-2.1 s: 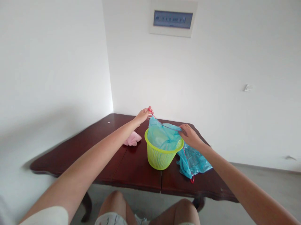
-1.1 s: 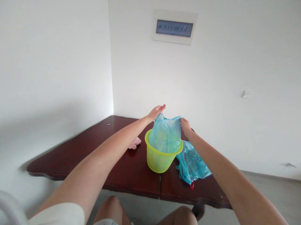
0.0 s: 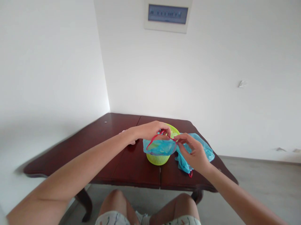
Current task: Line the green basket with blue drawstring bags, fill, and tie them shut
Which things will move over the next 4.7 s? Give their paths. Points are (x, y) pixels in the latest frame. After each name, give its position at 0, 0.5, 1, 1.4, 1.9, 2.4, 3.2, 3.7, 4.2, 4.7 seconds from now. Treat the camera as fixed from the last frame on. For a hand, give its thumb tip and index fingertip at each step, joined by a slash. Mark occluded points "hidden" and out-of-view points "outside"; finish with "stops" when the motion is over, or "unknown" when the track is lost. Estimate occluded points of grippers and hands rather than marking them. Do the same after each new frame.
blue drawstring bag: (159, 147) (157, 137) (160, 141) (160, 136) (152, 137) (159, 143) (159, 148) (159, 148) (159, 146) (154, 145)
left hand: (171, 140)/(169, 139) (171, 108)/(166, 108) (178, 117)/(179, 113) (162, 100)/(163, 107) (163, 100)/(163, 101) (161, 125)/(168, 117) (166, 125)/(160, 138) (165, 132)/(163, 136) (165, 127)/(158, 137) unknown
right hand: (179, 143)/(175, 139) (161, 146)/(169, 151) (164, 126)/(165, 118) (174, 114)/(169, 121) (155, 117)/(157, 125) (164, 113)/(162, 125) (171, 116)/(170, 125) (160, 134)/(162, 126) (159, 132)/(159, 130) (161, 143)/(159, 144)

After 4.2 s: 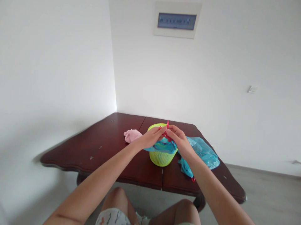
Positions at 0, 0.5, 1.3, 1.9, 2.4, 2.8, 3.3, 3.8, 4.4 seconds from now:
blue drawstring bag: (163, 146) (158, 144) (172, 146) (163, 142) (167, 140) (177, 121) (177, 116) (175, 120) (176, 125)
right hand: (164, 132)/(164, 131) (166, 143)/(163, 144) (173, 127)/(171, 131) (179, 130)/(171, 134) (169, 141)/(168, 135) (176, 114)/(181, 100) (178, 114)/(176, 104) (178, 119)/(177, 113) (185, 141)/(185, 135)

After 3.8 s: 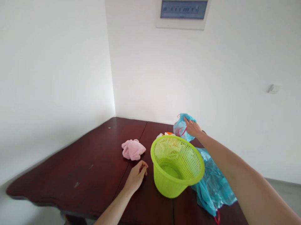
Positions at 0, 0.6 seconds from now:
blue drawstring bag: (183, 128) (186, 135)
right hand: (187, 126)/(185, 119) (199, 156)/(197, 147)

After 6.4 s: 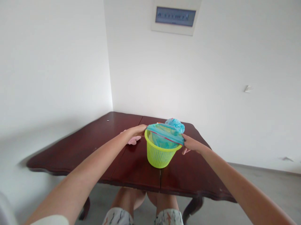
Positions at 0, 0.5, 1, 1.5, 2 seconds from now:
right hand: (184, 149)/(177, 138) (183, 146)/(183, 146) (176, 152)/(178, 154) (172, 159)/(171, 163) (175, 158)/(173, 160)

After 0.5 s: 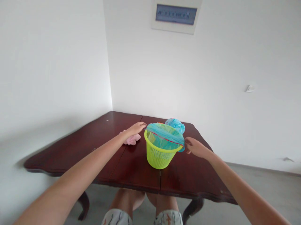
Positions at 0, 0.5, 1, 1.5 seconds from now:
right hand: (183, 146)/(183, 146) (177, 152)/(178, 155) (172, 160)/(171, 164) (175, 159)/(173, 161)

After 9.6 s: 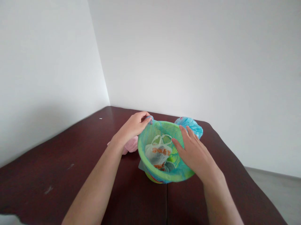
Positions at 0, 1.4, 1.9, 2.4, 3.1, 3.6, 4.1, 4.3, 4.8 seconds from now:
blue drawstring bag: (165, 152) (172, 145) (178, 140) (178, 136) (174, 137) (174, 137) (174, 132) (173, 133) (172, 137)
left hand: (152, 117)/(152, 122) (154, 117)/(155, 120) (143, 115)/(141, 119) (144, 107)/(140, 119) (138, 103)/(140, 108) (119, 99)/(116, 95) (113, 88)/(126, 91) (106, 91)/(129, 93) (115, 95)/(155, 104)
right hand: (174, 139)/(180, 127) (199, 138)/(203, 140) (211, 125)/(222, 124) (212, 119)/(225, 140) (227, 131)/(225, 126) (238, 136)/(243, 135) (227, 120)/(269, 109) (214, 117)/(241, 110) (252, 122)/(209, 108)

